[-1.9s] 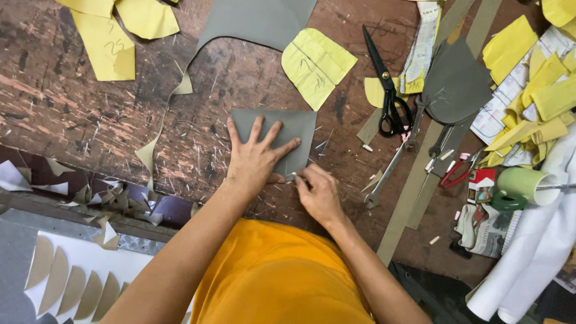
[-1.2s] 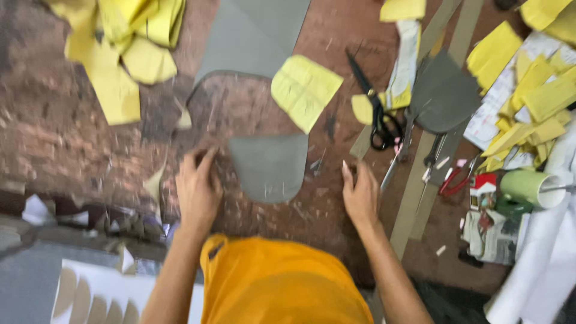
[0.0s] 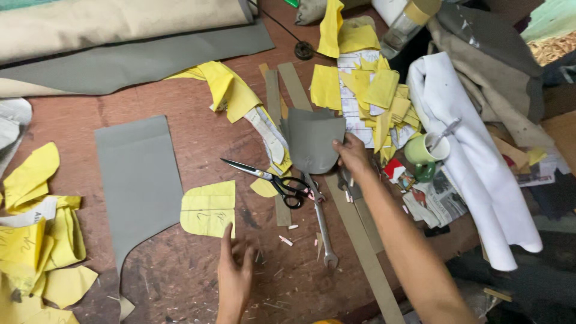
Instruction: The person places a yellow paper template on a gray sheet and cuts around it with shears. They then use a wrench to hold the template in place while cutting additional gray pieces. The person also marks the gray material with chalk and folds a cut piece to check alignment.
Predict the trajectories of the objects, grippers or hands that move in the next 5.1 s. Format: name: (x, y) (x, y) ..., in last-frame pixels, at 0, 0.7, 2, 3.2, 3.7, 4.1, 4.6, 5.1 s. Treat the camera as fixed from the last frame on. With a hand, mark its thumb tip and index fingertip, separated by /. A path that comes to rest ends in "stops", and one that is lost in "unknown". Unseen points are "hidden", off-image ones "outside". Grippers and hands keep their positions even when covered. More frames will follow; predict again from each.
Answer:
rounded gray cut piece: (317, 144) (313, 110) (310, 102) stops
stack of gray cut pieces: (301, 124) (309, 105) stops
large yellow paper template: (210, 210) (210, 210) (198, 182) (197, 151) stops
gray sheet with trailing strip: (138, 178) (138, 178) (138, 178) (174, 261) (163, 266) (156, 263) stops
small yellow paper template: (265, 187) (265, 187) (265, 187) (265, 187) (263, 183) (182, 290) (179, 297) (164, 311)
left hand: (251, 249)/(228, 222) (239, 272)/(224, 249) outside/(136, 314) (186, 298)/(165, 272) outside outside (197, 319)/(179, 303) outside/(141, 308)
right hand: (326, 136)/(329, 129) (323, 97)/(325, 92) (215, 176)/(220, 172) (249, 220)/(250, 200) (264, 190)/(266, 189) (201, 304)/(195, 299) (203, 281)/(191, 271) (200, 318)/(186, 301)

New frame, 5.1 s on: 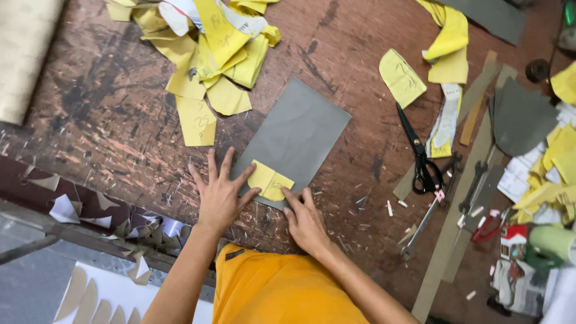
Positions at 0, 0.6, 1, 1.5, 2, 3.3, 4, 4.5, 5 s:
gray sheet with trailing strip: (292, 140) (296, 142) (297, 142) (297, 142) (297, 142) (313, 191) (330, 154) stops
small yellow paper template: (270, 181) (271, 187) (270, 188) (274, 196) (276, 182) (398, 221) (318, 205) (317, 199) (314, 200)
left hand: (260, 190)/(254, 164) (258, 198)/(252, 170) (257, 199)/(254, 173) (273, 192)/(289, 164) (260, 180)/(253, 159) (315, 187)/(308, 152) (272, 205)/(275, 186) (300, 207)/(304, 194) (292, 206)/(296, 193)
right hand: (287, 209)/(284, 188) (285, 206)/(294, 194) (283, 202)/(294, 189) (290, 191)/(295, 179) (283, 184)/(286, 165) (405, 222)/(408, 199) (324, 199)/(318, 173) (327, 203)/(327, 184) (329, 215)/(330, 195)

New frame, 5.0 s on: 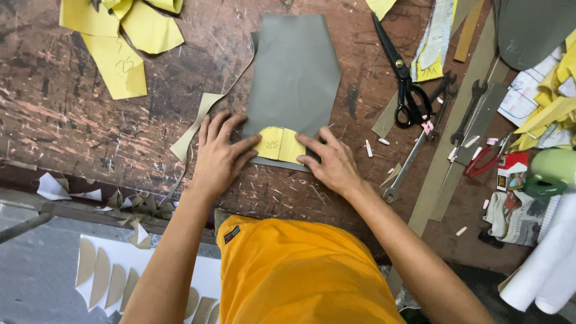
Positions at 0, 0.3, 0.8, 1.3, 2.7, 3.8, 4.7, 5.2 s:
small dark wrench: (444, 106) (444, 106) (444, 106) (444, 106) (446, 107) (282, 145) (274, 152) (281, 158)
left hand: (255, 153)/(258, 139) (255, 153)/(257, 140) (280, 170)/(289, 148) (285, 164)/(271, 144) (284, 164)/(280, 142) (284, 162)/(256, 146) (244, 179)/(249, 150) (244, 182)/(249, 150)
right hand: (300, 159)/(299, 137) (304, 160)/(300, 139) (302, 161)/(300, 136) (301, 160)/(299, 136) (444, 124)/(448, 120) (290, 149)/(283, 137) (280, 159)/(273, 147) (313, 139)/(310, 127)

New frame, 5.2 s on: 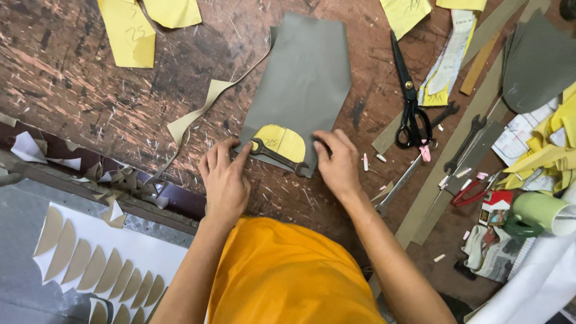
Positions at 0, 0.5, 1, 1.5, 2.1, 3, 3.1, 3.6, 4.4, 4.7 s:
left hand: (237, 175)/(249, 145) (237, 160)/(248, 145) (240, 157)/(250, 143) (239, 142)/(246, 131) (261, 134)/(256, 129) (260, 132)/(256, 126) (260, 132)/(256, 126) (265, 132)/(253, 121) (245, 143)/(243, 138) (245, 145)/(239, 143)
right hand: (314, 144)/(313, 132) (292, 172)/(294, 154) (309, 153)/(309, 143) (301, 145)/(304, 131) (298, 150)/(304, 132) (299, 149)/(304, 132) (298, 148)/(305, 135) (296, 148)/(317, 141) (303, 156)/(307, 144) (301, 149)/(306, 137)

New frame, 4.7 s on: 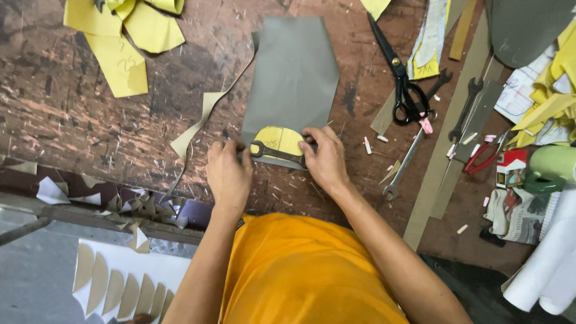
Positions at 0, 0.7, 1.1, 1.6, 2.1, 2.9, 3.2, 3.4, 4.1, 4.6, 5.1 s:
small yellow paper template: (278, 142) (278, 142) (277, 142) (278, 142) (281, 143) (282, 143) (285, 145) (286, 145) (286, 145) (286, 146) (288, 150)
small dark wrench: (278, 155) (276, 153) (277, 154) (278, 155) (286, 159) (283, 160) (285, 161) (289, 161) (286, 161) (280, 160) (280, 160)
black shears: (399, 70) (399, 70) (399, 70) (399, 70) (399, 70) (399, 70) (399, 70) (399, 70) (399, 70) (405, 129) (303, 246)
left hand: (247, 150)/(240, 148) (246, 149)/(241, 144) (249, 145)/(241, 142) (250, 145)/(244, 142) (260, 149)/(262, 133) (265, 161)/(277, 137) (283, 161)/(276, 141) (283, 159)/(278, 138) (270, 163)/(287, 137) (262, 138)/(289, 141) (269, 139)/(286, 142)
right hand: (301, 144)/(304, 131) (296, 149)/(301, 131) (296, 150)/(302, 131) (298, 148)/(302, 131) (302, 176)/(308, 150) (295, 173)/(299, 153) (371, 160)/(375, 150) (400, 163)/(403, 157) (398, 111)/(407, 92) (410, 154)/(405, 153) (302, 284)/(296, 268)

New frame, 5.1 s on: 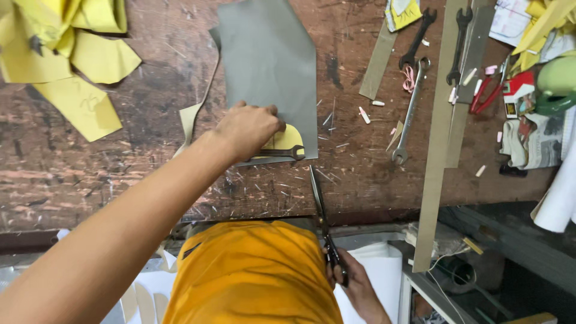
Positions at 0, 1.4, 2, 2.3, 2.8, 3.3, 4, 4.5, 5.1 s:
small yellow paper template: (284, 140) (289, 138) (290, 136) (290, 136) (289, 135) (288, 133) (277, 135) stops
small dark wrench: (278, 153) (290, 153) (293, 153) (296, 152) (296, 151) (297, 150) (299, 144) hidden hidden
black shears: (325, 230) (325, 203) (330, 198) (333, 193) (337, 181) (342, 173) (349, 153) (348, 140) (354, 123)
left hand: (260, 135)/(278, 132) (266, 148)/(274, 138) (276, 148)/(283, 135) (278, 151)/(284, 134) (279, 150)/(284, 134) (282, 150)/(283, 134) (290, 154)/(284, 128) (292, 153)/(283, 127) (294, 155)/(284, 126)
right hand: (334, 266)/(324, 252) (331, 243)/(325, 225) (339, 233)/(332, 218) (344, 228)/(337, 214) (354, 216)/(345, 204) (364, 206)/(353, 194) (381, 180)/(367, 172) (390, 159)/(374, 153) (395, 136)/(379, 130)

